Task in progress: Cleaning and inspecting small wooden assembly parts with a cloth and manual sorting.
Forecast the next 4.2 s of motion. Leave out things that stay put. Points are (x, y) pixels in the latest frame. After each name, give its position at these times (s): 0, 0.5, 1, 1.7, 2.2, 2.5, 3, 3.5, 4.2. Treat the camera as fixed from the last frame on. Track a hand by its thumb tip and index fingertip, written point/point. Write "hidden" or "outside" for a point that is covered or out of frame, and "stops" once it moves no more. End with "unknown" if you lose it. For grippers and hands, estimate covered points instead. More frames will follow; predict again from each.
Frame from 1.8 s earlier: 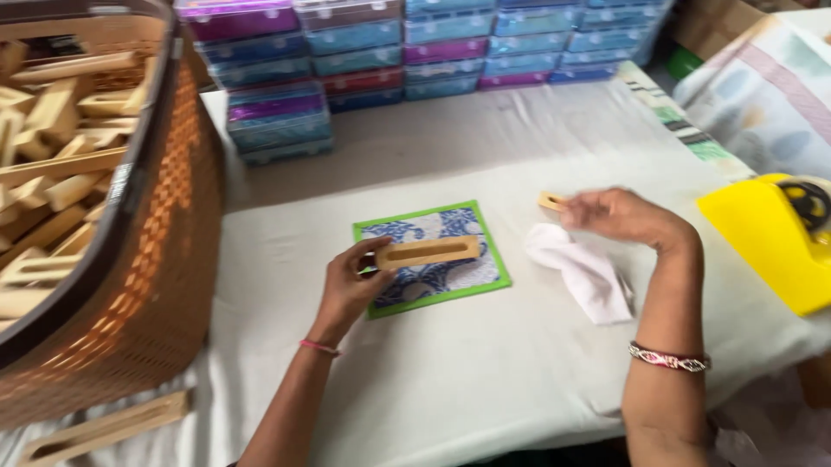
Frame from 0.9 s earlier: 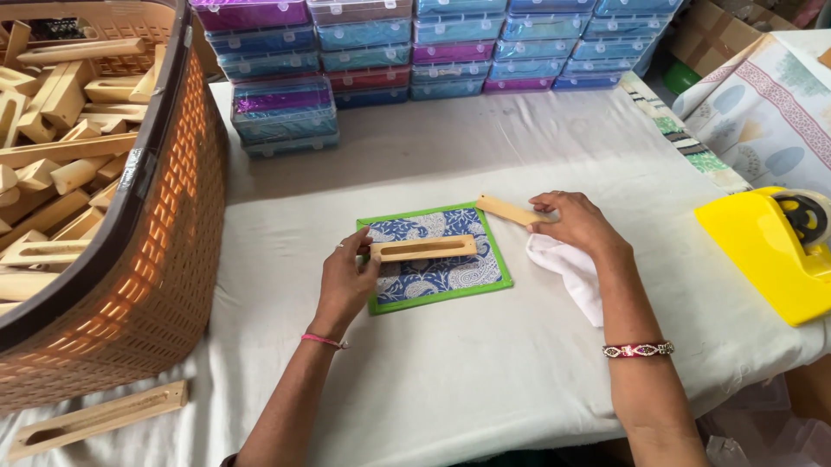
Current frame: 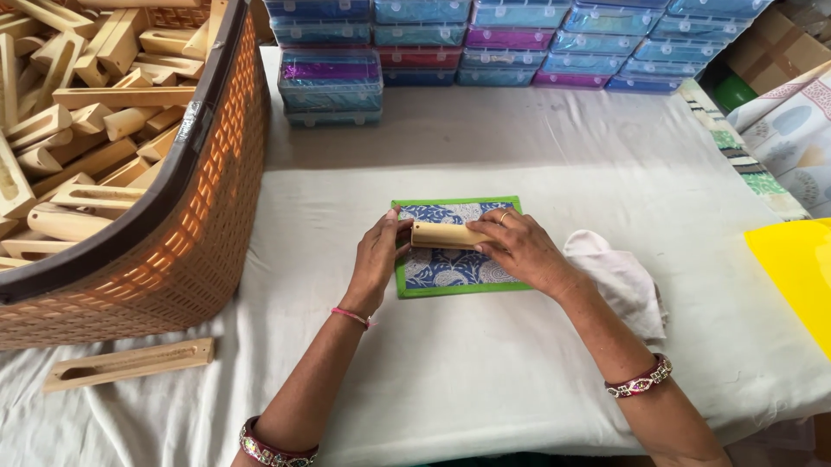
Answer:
slotted wooden piece: (457, 235) (455, 236) (457, 236) (467, 237) (488, 218) (486, 184) (146, 116) outside outside
slotted wooden piece: (123, 96) (123, 96) (123, 96) (123, 96) (123, 96) (123, 96) (123, 96) (123, 96) (87, 129)
left hand: (388, 213)/(400, 212) (392, 215)/(403, 214) (417, 235)/(412, 217) (418, 237)/(419, 221) (424, 244)/(415, 219) (417, 255)/(420, 239) (434, 263)/(436, 246) (446, 263)/(446, 252) (439, 271)/(438, 252)
right hand: (477, 251)/(468, 226) (476, 255)/(465, 229) (477, 258)/(466, 228) (507, 247)/(504, 218) (510, 235)/(504, 211) (512, 205)/(509, 177) (183, 147)/(136, 103) (126, 144)/(101, 128) (137, 158)/(120, 149)

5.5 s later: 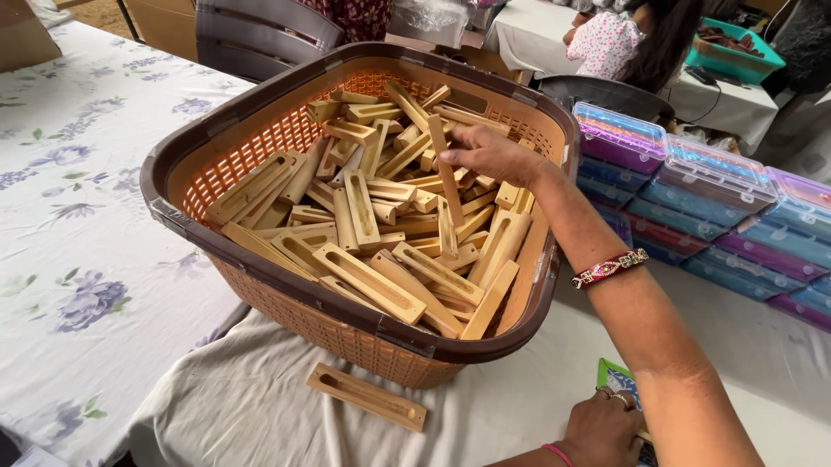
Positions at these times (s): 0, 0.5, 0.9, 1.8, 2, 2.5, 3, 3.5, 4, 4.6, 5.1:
slotted wooden piece: hidden (661, 439) (651, 431) hidden hidden (677, 436) (682, 438) (718, 448) (744, 451) outside outside
slotted wooden piece: (504, 249) (504, 249) (504, 249) (504, 249) (504, 249) (498, 240) (499, 228) (673, 197) outside outside outside
slotted wooden piece: (445, 169) (494, 162) stops
slotted wooden piece: (447, 230) (449, 232) (442, 171) (460, 192) (451, 184) stops
left hand: (636, 443)/(638, 423) (637, 443)/(642, 424) (637, 441)/(641, 424) (643, 428)/(647, 424) (643, 428)/(644, 424) (649, 445)/(648, 425) (645, 442)/(650, 420) (653, 434)/(655, 419) (661, 439)/(674, 383) (671, 460)/(685, 411) (606, 436)/(612, 387)
right hand: (441, 154)/(440, 154) (458, 230)/(426, 223) (436, 157)/(449, 180) (440, 189)/(441, 166) (486, 217)/(488, 204) (518, 242)/(514, 205) (499, 207)/(498, 200) (643, 158)/(631, 169) outside outside (768, 466)/(765, 437)

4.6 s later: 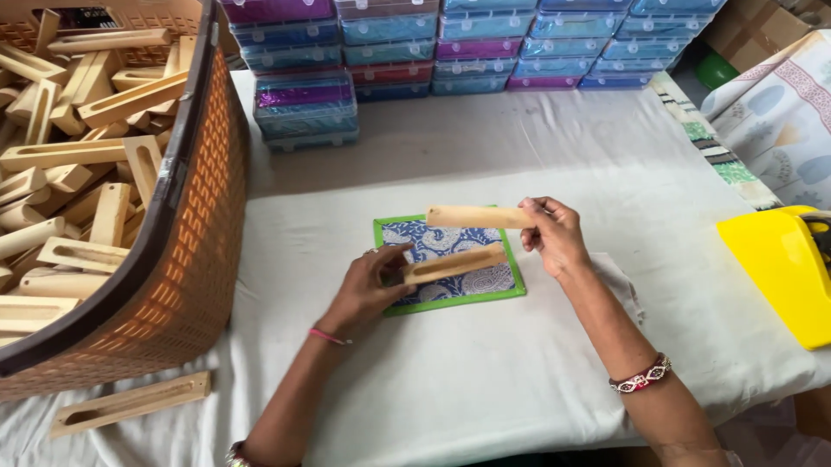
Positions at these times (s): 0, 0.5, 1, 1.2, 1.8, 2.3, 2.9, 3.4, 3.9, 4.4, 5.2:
slotted wooden piece: (453, 263) (369, 334) (377, 325) stops
slotted wooden piece: (482, 217) (429, 267) (442, 260) (446, 256) (426, 259) (437, 253) (426, 257) (410, 254) (432, 258) (434, 255) (424, 254)
white cloth: (615, 283) (615, 283) (573, 271) (489, 236) (430, 244) (454, 230) (438, 234) (432, 250) (464, 240) (432, 262) (434, 240)
left hand: (410, 289)/(410, 244) (343, 309)/(341, 263) (402, 283)/(393, 262) (408, 280)/(398, 257) (400, 281)/(393, 257) (407, 279)/(396, 251) (402, 269)/(391, 270) (410, 269)/(398, 238) (409, 287)/(403, 256) stops
right hand: (526, 202)/(523, 210) (478, 247)/(476, 224) (572, 275)/(568, 246) (497, 249)/(496, 216) (456, 271)/(447, 240) (469, 245)/(464, 224) (464, 247)/(445, 221) (451, 259)/(434, 244) (475, 251)/(459, 235) (445, 274)/(431, 260) (453, 260)/(434, 237)

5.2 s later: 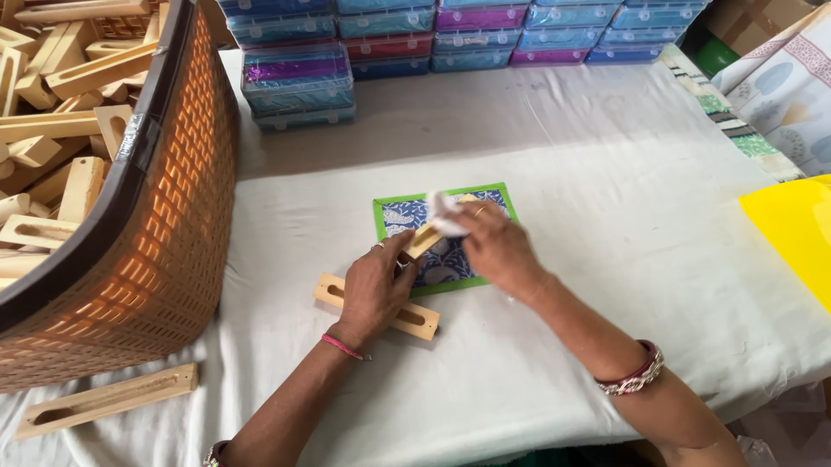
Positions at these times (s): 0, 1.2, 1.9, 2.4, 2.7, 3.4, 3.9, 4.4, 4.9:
slotted wooden piece: (382, 307) (382, 307) (382, 307) (381, 306) (401, 266) (441, 240) (432, 241) (446, 239) (452, 240)
slotted wooden piece: (435, 230) (442, 228) (445, 221) (445, 223) (456, 233) (444, 226) (436, 230) (449, 228) (453, 229)
white cloth: (445, 215) (474, 210) (470, 249) (603, 227) stops
left hand: (420, 263)/(410, 237) (423, 265)/(410, 227) (415, 252)/(400, 233) (345, 312)/(349, 279) (372, 274)/(369, 248) (405, 261)/(398, 193) (409, 257)/(404, 194) (412, 250)/(412, 215) (411, 250)/(415, 218)
right hand: (463, 241)/(443, 215) (479, 218)/(472, 196) (493, 249)/(477, 234) (473, 240)/(446, 210) (477, 245)/(467, 219) (465, 239)/(452, 213) (459, 242)/(443, 220) (477, 220)/(466, 196) (496, 251)/(485, 210)

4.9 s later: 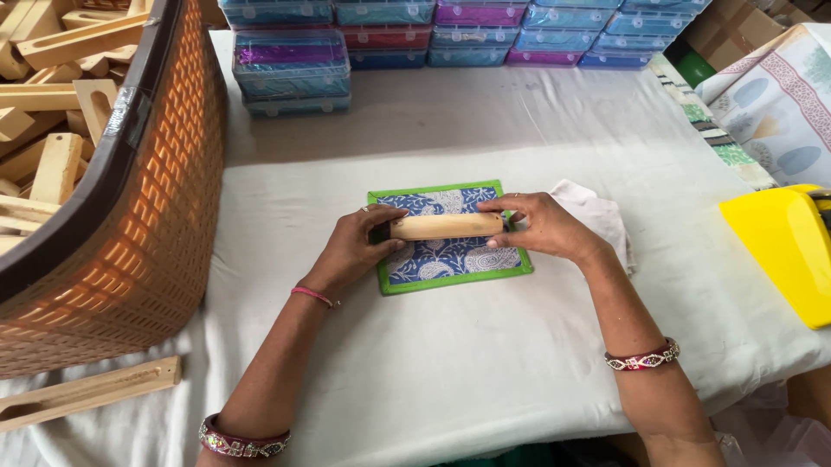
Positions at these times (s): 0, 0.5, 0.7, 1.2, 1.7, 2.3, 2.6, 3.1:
left hand: (404, 246)/(409, 213) (404, 243)/(409, 209) (405, 241)/(409, 204) (404, 219)/(394, 192) (406, 238)/(403, 196) (401, 236)/(404, 193) (402, 238)/(405, 198) (410, 245)/(405, 217)
right hand: (490, 248)/(479, 208) (490, 242)/(481, 207) (488, 239)/(479, 206) (484, 237)/(481, 192) (481, 241)/(475, 201) (478, 237)/(474, 200) (477, 225)/(474, 202) (476, 243)/(472, 214)

